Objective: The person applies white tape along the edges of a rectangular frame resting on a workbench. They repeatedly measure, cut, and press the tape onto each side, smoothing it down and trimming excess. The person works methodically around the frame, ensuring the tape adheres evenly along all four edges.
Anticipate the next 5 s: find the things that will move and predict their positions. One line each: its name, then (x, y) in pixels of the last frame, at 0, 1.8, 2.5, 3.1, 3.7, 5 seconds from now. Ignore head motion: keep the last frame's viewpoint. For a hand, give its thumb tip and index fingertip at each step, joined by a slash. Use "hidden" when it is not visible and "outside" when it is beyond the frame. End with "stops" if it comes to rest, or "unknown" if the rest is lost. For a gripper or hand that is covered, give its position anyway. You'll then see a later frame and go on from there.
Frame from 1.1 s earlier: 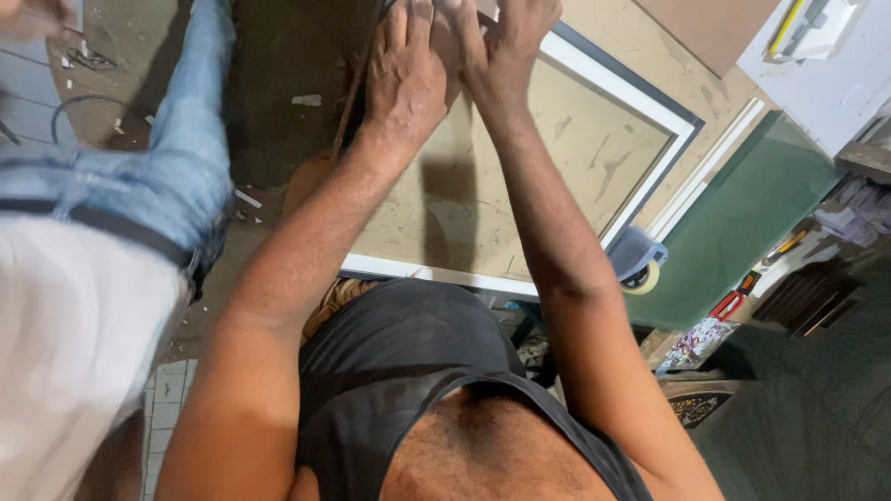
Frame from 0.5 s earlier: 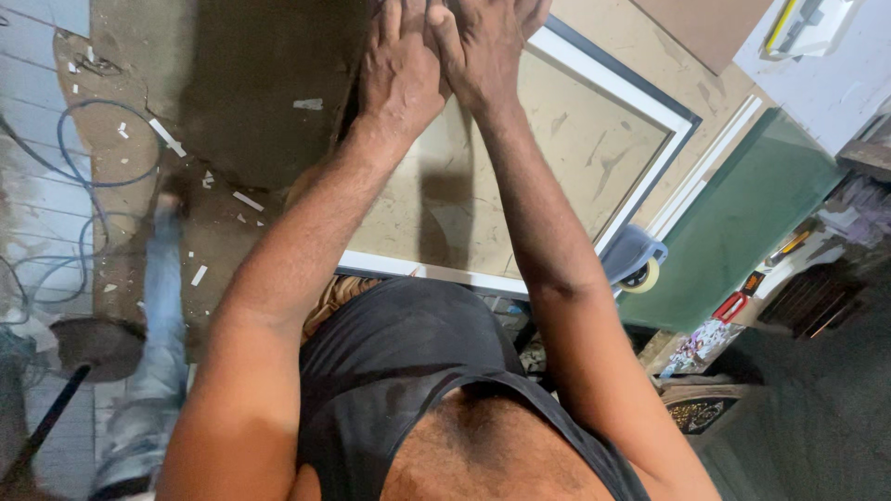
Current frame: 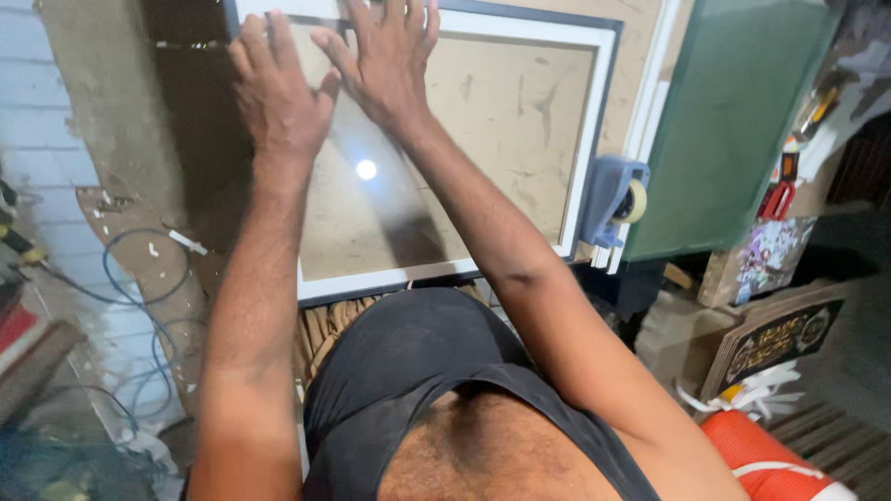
black rectangular frame: hidden (611, 264) (526, 325) (446, 278) (368, 112) (356, 102)
left hand: (336, 75)/(274, 13) (402, 330)/(358, 315) (306, 345)/(256, 333) (168, 368)/(11, 401) (151, 243)/(139, 245) (180, 263)/(138, 248)
right hand: (346, 53)/(369, 12) (593, 272)/(601, 266) (541, 333)/(542, 323) (692, 346)/(708, 331) (574, 171)/(596, 147) (527, 261)/(551, 250)

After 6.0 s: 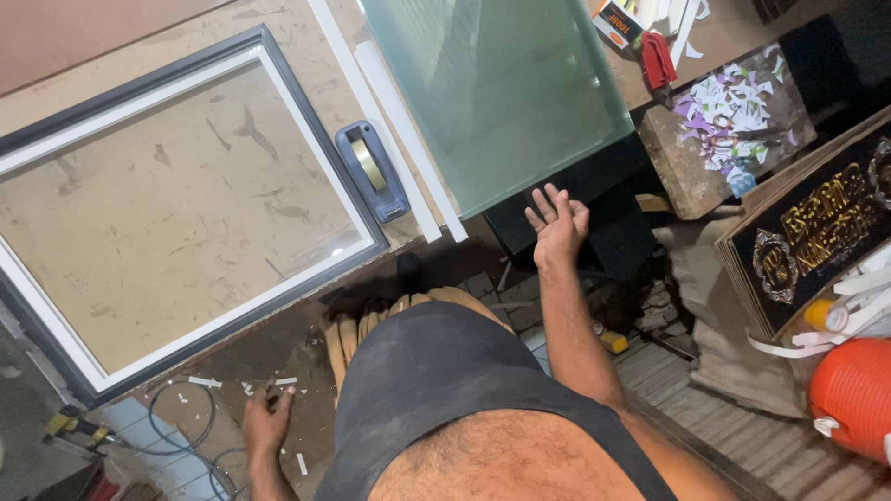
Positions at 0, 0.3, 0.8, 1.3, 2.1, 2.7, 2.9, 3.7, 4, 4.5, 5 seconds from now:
black rectangular frame: (170, 216) (170, 216) (170, 216) (170, 216) (170, 216) (162, 236) (144, 242) (166, 240) (158, 228) (171, 216) (195, 233)
clear glass pane: (494, 70) (477, 69) (355, 192) (177, 245) (170, 239) (182, 232) (174, 237) (182, 237) (171, 225) (174, 215) (185, 234)
left hand: (292, 387)/(272, 378) (254, 364)/(243, 353) (44, 348)/(37, 312) (12, 394)/outside (73, 354)/(45, 345) (82, 344)/(20, 337) (65, 390)/(16, 387) (145, 408)/(95, 399) (119, 412)/(80, 402) (81, 251)/(8, 229) (63, 239)/outside
right hand: (565, 194)/(566, 198) (613, 158)/(629, 149) (639, 220)/(654, 151) (369, 217)/(364, 173) (343, 216)/(332, 189) (327, 216)/(320, 187) (341, 243)/(348, 221) (360, 259)/(370, 237) (358, 265)/(359, 237) (360, 252)/(377, 241) (385, 259)/(402, 243)

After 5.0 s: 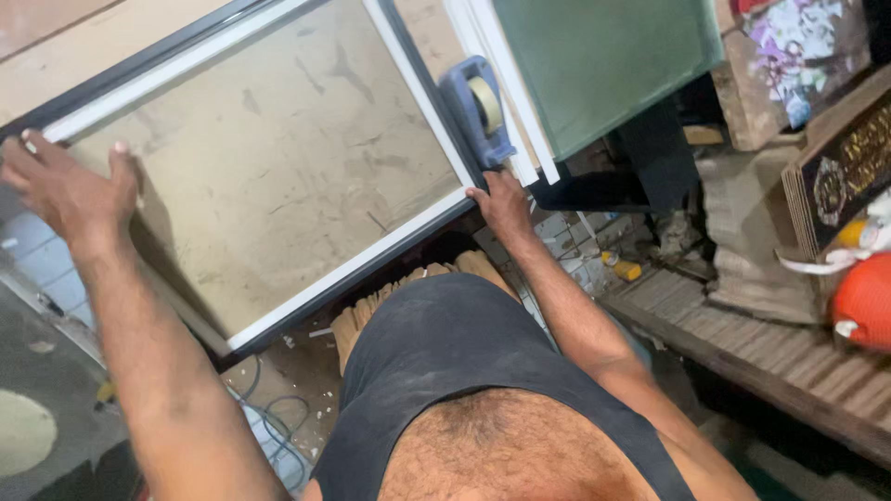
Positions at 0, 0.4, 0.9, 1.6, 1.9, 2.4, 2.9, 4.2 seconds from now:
black rectangular frame: (258, 160) (276, 141) (267, 172) stops
long white strip: hidden hidden (470, 54) (389, 137) (249, 255) (312, 163) (299, 214) (365, 271)
left hand: (114, 163)/(20, 138) (450, 222)/(413, 165) (438, 224)/(427, 191) (428, 183)/(436, 171) (204, 267)/(206, 259) (223, 324)/(213, 320) (406, 223)/(369, 186) (236, 362)/(193, 369)
right hand: (469, 192)/(486, 175) (486, 192)/(498, 174) (533, 179)/(545, 177) (509, 213)/(507, 205) (495, 190)/(496, 182) (473, 194)/(461, 181) (471, 219)/(465, 195) (535, 181)/(549, 177)

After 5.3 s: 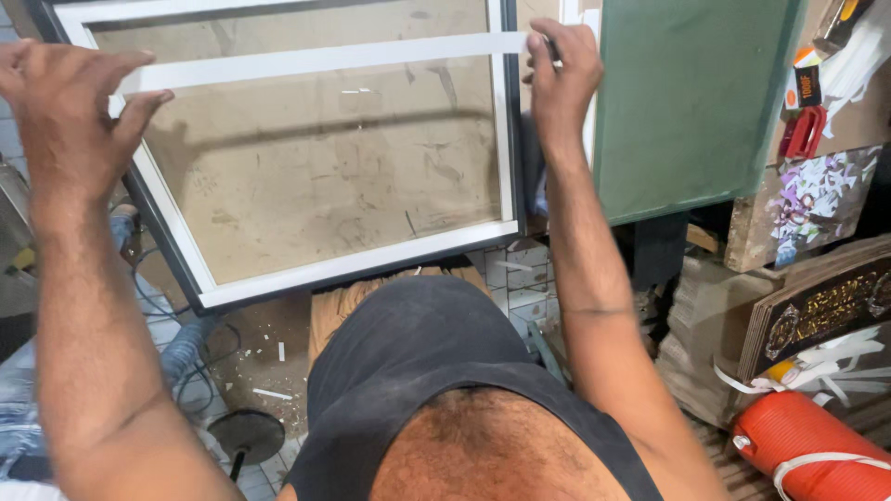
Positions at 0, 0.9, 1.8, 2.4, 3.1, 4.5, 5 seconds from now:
long white strip: (334, 58) outside (351, 63) (351, 63) hidden hidden hidden
short white strip: hidden hidden (577, 133) (604, 155) (490, 135) (504, 147) (504, 142)
left hand: (152, 114)/(138, 84) (43, 58)/(68, 52) (155, 273)/(154, 266) (213, 261)/(169, 243) (487, 186)/(486, 155) (497, 192)/(508, 166) (500, 194)/(508, 163)
right hand: (534, 35)/(535, 27) (522, 3)/(536, 9) (576, 239)/(590, 243) (612, 246)/(617, 240) (508, 225)/(517, 208) (558, 212)/(560, 206) (562, 221)/(554, 219)

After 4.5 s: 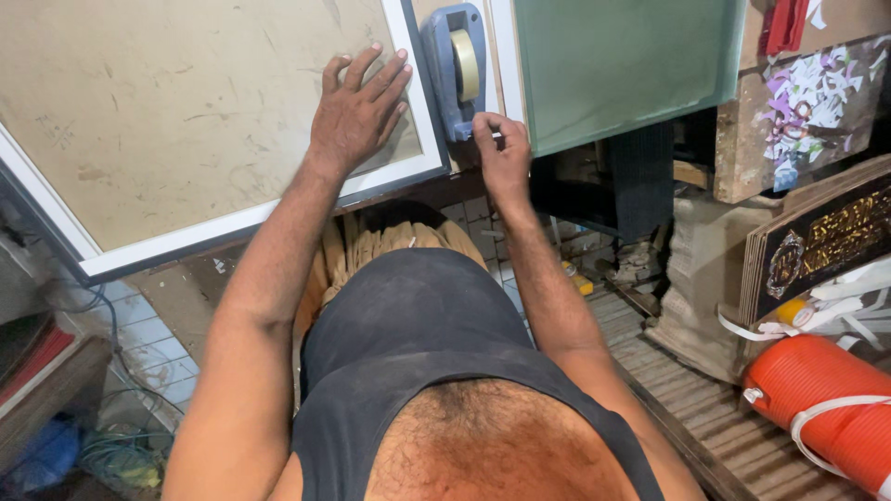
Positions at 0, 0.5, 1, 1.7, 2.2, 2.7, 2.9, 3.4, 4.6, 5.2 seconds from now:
piece of clear tape: hidden hidden (483, 131) (438, 165) (429, 160) (420, 159) (423, 158) (426, 166) hidden hidden
left hand: (401, 106)/(404, 70) (405, 109)/(404, 67) (413, 150)/(405, 64) (405, 159)/(399, 64) (408, 159)/(402, 64) (408, 158)/(397, 62) (408, 158)/(399, 62) (411, 160)/(401, 66) (411, 156)/(402, 61) (425, 110)/(405, 48)
right hand: (475, 122)/(481, 117) (482, 133)/(476, 135) (479, 134)/(485, 132) (435, 163)/(449, 154) (430, 156)/(448, 163) (419, 158)/(448, 164) (423, 156)/(442, 153) (438, 177)/(425, 163) (480, 131)/(479, 133) (468, 138)/(481, 126)

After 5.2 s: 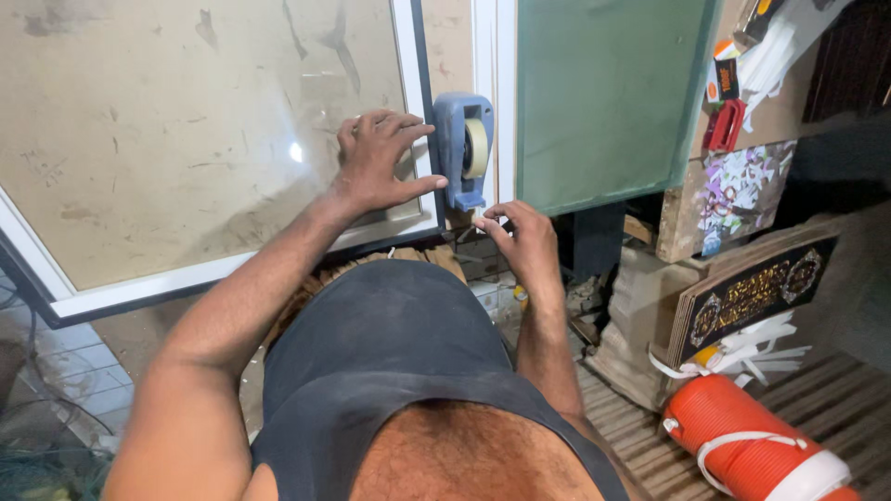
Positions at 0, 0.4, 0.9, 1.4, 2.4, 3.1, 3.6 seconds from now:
short white strip: (412, 90) (412, 90) (412, 90) (402, 65) (401, 47) stops
piece of clear tape: (477, 216) (463, 106) outside outside outside outside outside
left hand: (444, 193)/(431, 133) (457, 108)/(451, 99) outside outside outside outside outside
right hand: (479, 222)/(491, 212) (447, 130)/(465, 84) outside outside outside outside outside

